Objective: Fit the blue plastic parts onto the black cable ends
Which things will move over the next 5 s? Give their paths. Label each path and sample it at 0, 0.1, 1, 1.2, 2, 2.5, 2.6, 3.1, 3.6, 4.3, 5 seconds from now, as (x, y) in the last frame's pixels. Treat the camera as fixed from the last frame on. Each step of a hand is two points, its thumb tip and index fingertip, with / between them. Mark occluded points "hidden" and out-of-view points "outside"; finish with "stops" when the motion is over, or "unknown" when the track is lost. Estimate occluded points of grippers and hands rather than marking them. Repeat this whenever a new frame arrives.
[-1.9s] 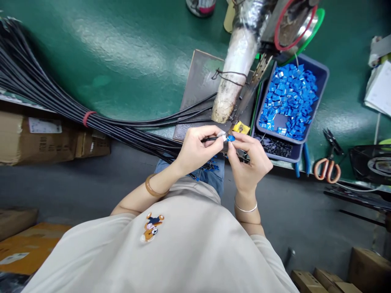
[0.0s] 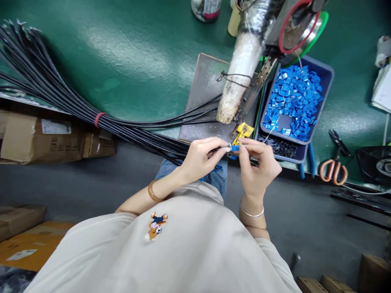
black cable: hidden hidden hidden hidden (203, 116) (202, 158) (206, 172) (208, 149) (211, 150) (186, 148) (208, 149)
small blue plastic part: (235, 149) (233, 160) hidden hidden hidden hidden hidden hidden hidden hidden hidden
thin silver solder wire: (271, 133) (267, 136) (234, 164) (256, 170) (267, 164) (319, 113) (320, 111) (323, 110) (311, 105) (312, 103) (300, 103)
tiny black sleeve: hidden hidden hidden hidden hidden hidden (275, 141) (251, 155) (230, 150) hidden hidden
tiny black sleeve: hidden hidden hidden hidden hidden hidden hidden hidden hidden (263, 135) (234, 154)
left hand: (228, 151)/(229, 152) (228, 160)/(227, 163) (191, 146)/(188, 157) (204, 162)/(197, 170) (205, 122)/(203, 120) (214, 164)/(215, 163) (216, 183)/(219, 186) (224, 151)/(222, 152) (230, 154)/(224, 158) (193, 144)/(195, 147) (225, 152)/(223, 147)
right hand: (241, 149)/(241, 148) (252, 153)/(252, 152) (264, 182)/(261, 175) (295, 181)/(297, 169) (279, 177)/(279, 170) (279, 145)/(278, 142) (277, 143)/(275, 141) (257, 156)/(255, 154) (233, 150)/(231, 149) (266, 138)/(263, 137) (238, 157)/(237, 155)

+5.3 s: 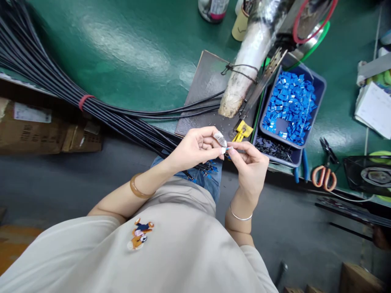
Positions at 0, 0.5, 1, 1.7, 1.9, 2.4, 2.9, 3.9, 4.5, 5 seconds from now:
black cable: (208, 146) (209, 146) (208, 146) (209, 144) (210, 147) (211, 145) (212, 146) (206, 189) (195, 137) (206, 137)
small blue plastic part: hidden hidden hidden hidden hidden hidden hidden hidden (300, 138) (303, 152)
thin silver solder wire: (310, 102) (310, 103) (310, 105) (301, 100) (301, 101) (300, 101) (301, 102) hidden (313, 100) (315, 100)
left hand: (227, 151)/(222, 148) (226, 151)/(220, 144) (227, 149)/(218, 140) (226, 147)/(222, 149) (226, 153)/(222, 155) (228, 148)/(226, 150) (229, 150)/(226, 154) (210, 197)/(210, 214) (208, 132)/(204, 132) (225, 140)/(221, 139)
right hand: (228, 149)/(227, 145) (228, 149)/(228, 145) (227, 149)/(227, 149) (238, 150)/(238, 144) (233, 152)/(231, 148) (236, 150)/(237, 144) (234, 149)/(234, 143) unknown

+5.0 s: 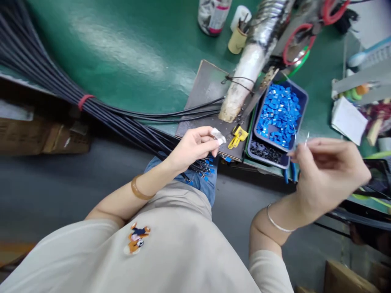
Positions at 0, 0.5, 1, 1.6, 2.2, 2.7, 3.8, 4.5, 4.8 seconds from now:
black cable: (205, 140) (209, 145) (211, 147) (209, 143) (212, 140) (213, 138) (213, 137) (213, 138) (212, 141)
small blue plastic part: (291, 154) (228, 142) (227, 144) (239, 145) (231, 140) (230, 137) (231, 137) (230, 138) (230, 142)
thin silver solder wire: (299, 110) (290, 111) (290, 113) (288, 108) (288, 106) (288, 106) (285, 107) (283, 104) (285, 102)
left hand: (224, 143)/(220, 142) (228, 152)/(224, 151) (228, 155)/(223, 153) (225, 148)/(221, 148) (227, 142)/(223, 147) (227, 140)/(223, 144) (226, 139)/(222, 143) (226, 141)/(222, 143) (229, 144)/(222, 148)
right hand: (295, 144)/(302, 148) (231, 149)/(230, 147) (228, 152)/(229, 149) (236, 153)/(237, 149) (231, 152)/(232, 155) (229, 151)/(230, 155) (231, 149)/(230, 150) (230, 150)/(231, 152) (231, 152)/(233, 151)

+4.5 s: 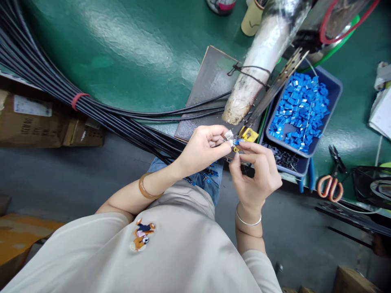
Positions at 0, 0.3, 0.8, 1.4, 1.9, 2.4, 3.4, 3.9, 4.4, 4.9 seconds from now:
small blue plastic part: (237, 142) (237, 147) (236, 145) (239, 141) (239, 146) (235, 152) (240, 142) stops
left hand: (232, 145)/(227, 149) (234, 150)/(227, 153) (232, 147)/(227, 152) (233, 142)/(230, 148) (234, 148)/(229, 152) (230, 155)/(227, 158) (233, 145)/(230, 147) (231, 146)/(229, 149) (234, 144)/(231, 147) (234, 145)/(228, 148)

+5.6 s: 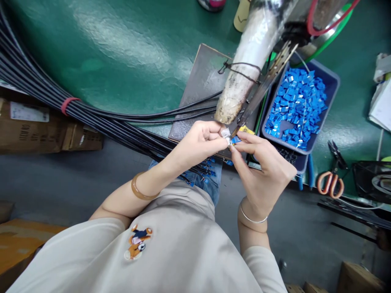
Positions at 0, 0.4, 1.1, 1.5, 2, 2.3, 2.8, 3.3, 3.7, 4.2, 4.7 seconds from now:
black cable: (213, 137) (213, 138) (215, 180) (195, 161) (209, 157) (210, 158) (209, 159) (208, 158) (207, 156) (203, 154) (201, 154)
small blue plastic part: (235, 140) (233, 142) (233, 190) (226, 158) (239, 159) hidden hidden hidden (235, 152) (231, 150) (225, 154)
thin silver solder wire: (305, 99) (305, 99) (309, 135) (298, 111) (306, 105) (305, 110) (302, 113) (302, 112) (302, 111) (292, 110) (296, 112)
left hand: (231, 145)/(226, 148) (230, 146)/(223, 148) (217, 185)/(209, 190) (216, 165)/(207, 168) (225, 161)/(218, 168) (227, 163)/(223, 166) (225, 163)/(221, 167) (224, 162)/(220, 166) (225, 160)/(220, 162) (221, 158)/(217, 161) (219, 157)/(212, 163)
right hand: (237, 150)/(233, 152) (236, 152)/(234, 155) (344, 209)/(328, 195) (232, 162)/(232, 156) (248, 157)/(245, 152) (236, 158)/(232, 157) (232, 161)/(229, 159) (232, 160)/(229, 160) (237, 159)/(237, 155) (230, 159)/(226, 159) (274, 176)/(272, 167)

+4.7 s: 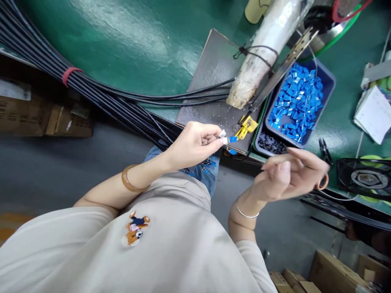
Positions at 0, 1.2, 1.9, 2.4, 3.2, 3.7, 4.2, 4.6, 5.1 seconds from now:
black cable: (210, 139) (214, 135) (213, 135) (213, 136) (219, 127) stops
small blue plastic part: (233, 139) (240, 136) (240, 135) (239, 134) (242, 126) (243, 127) (244, 127) (241, 127) (240, 128)
left hand: (227, 142)/(220, 149) (233, 139)/(225, 149) (234, 139)/(227, 149) (232, 141)/(225, 145) (234, 129)/(229, 137) (236, 128)/(228, 136) (237, 129)/(229, 137) stops
right hand: (282, 157)/(281, 149) (236, 144)/(236, 141) (235, 151)/(237, 149) (242, 143)/(243, 142) (240, 138)/(239, 140) (242, 140)/(242, 143) (242, 138)/(240, 137) (241, 139)/(240, 141) (240, 139)/(241, 141)

